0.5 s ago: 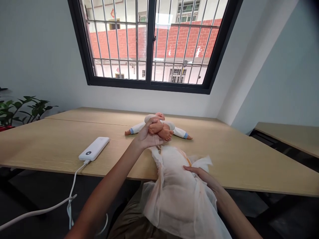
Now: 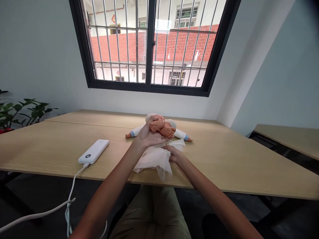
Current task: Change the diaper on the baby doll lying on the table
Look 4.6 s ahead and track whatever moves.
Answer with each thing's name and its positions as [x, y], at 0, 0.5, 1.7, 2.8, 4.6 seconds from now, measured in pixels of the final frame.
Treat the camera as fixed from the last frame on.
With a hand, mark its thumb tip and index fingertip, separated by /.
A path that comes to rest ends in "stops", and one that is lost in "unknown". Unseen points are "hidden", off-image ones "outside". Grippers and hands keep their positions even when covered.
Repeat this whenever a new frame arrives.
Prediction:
baby doll in white outfit: [160, 129] [157, 136] stops
white disposable diaper: [157, 157] [155, 153] [157, 155] [154, 160] [160, 142]
left hand: [161, 118]/[157, 124] [151, 151]/[154, 161] [154, 160]/[166, 167] [128, 168]/[137, 169] [150, 131]/[147, 129]
right hand: [161, 150]/[160, 150] [167, 149]/[168, 147] [175, 142]/[175, 135] [165, 175]/[155, 168] [167, 135]/[170, 137]

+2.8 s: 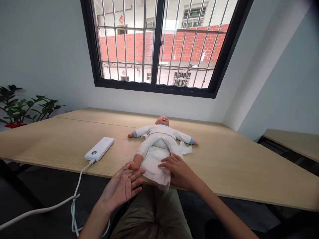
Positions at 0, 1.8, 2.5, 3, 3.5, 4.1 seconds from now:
white disposable diaper: [159, 161] [164, 142] [164, 142] [166, 143] [166, 141] [165, 141]
left hand: [132, 167]/[142, 169] [154, 131]/[152, 129] [175, 155]/[181, 149] [174, 136]/[172, 131] [170, 130]/[169, 130] [170, 131]/[172, 131]
right hand: [169, 176]/[159, 169] [172, 136]/[175, 138] [183, 133]/[184, 132] [180, 144]/[181, 140] [178, 131]/[177, 131] [174, 136]/[176, 135]

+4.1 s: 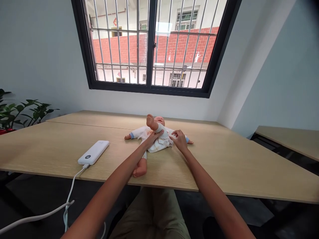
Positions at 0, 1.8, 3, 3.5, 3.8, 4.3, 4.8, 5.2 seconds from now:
left hand: [165, 131]/[167, 131] [172, 152]/[175, 141] [172, 150]/[172, 132] [170, 151]/[174, 138] [171, 152]/[174, 140] [175, 153]/[184, 144] [179, 151]/[179, 145] [181, 151]/[176, 141]

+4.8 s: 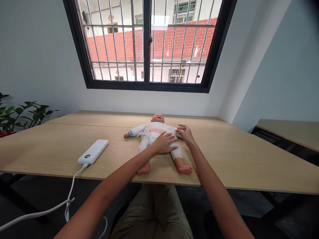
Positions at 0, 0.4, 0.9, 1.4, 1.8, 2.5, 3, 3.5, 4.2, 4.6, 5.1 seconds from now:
left hand: [178, 147]/[178, 141] [180, 147]/[175, 137] [182, 144]/[173, 140] [180, 149]/[177, 146] [179, 148]/[177, 146] [170, 145]/[167, 138] [142, 123]/[143, 129] [147, 131]/[145, 130] [144, 138]/[142, 137] unknown
right hand: [176, 130]/[179, 126] [177, 130]/[180, 125] [174, 131]/[176, 125] [169, 132]/[172, 127] [169, 131]/[170, 126] [172, 133]/[169, 128] [171, 132]/[166, 129] [175, 130]/[173, 129] [146, 133]/[147, 133] [150, 130]/[148, 131] [148, 130]/[148, 131]

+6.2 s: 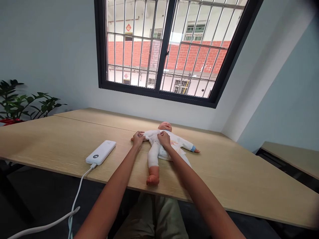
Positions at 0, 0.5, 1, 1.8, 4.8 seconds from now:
left hand: [145, 137]/[144, 133] [148, 135]/[145, 131] [152, 134]/[148, 130] unknown
right hand: [159, 135]/[159, 135] [149, 135]/[149, 136] [154, 138]/[152, 136] [160, 134]/[161, 134] unknown

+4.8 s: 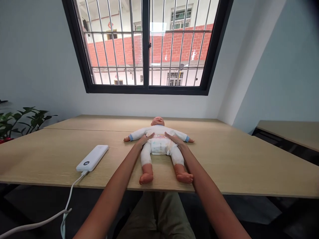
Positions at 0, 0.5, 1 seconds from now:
baby doll in white outfit: hidden [159, 138] [159, 131]

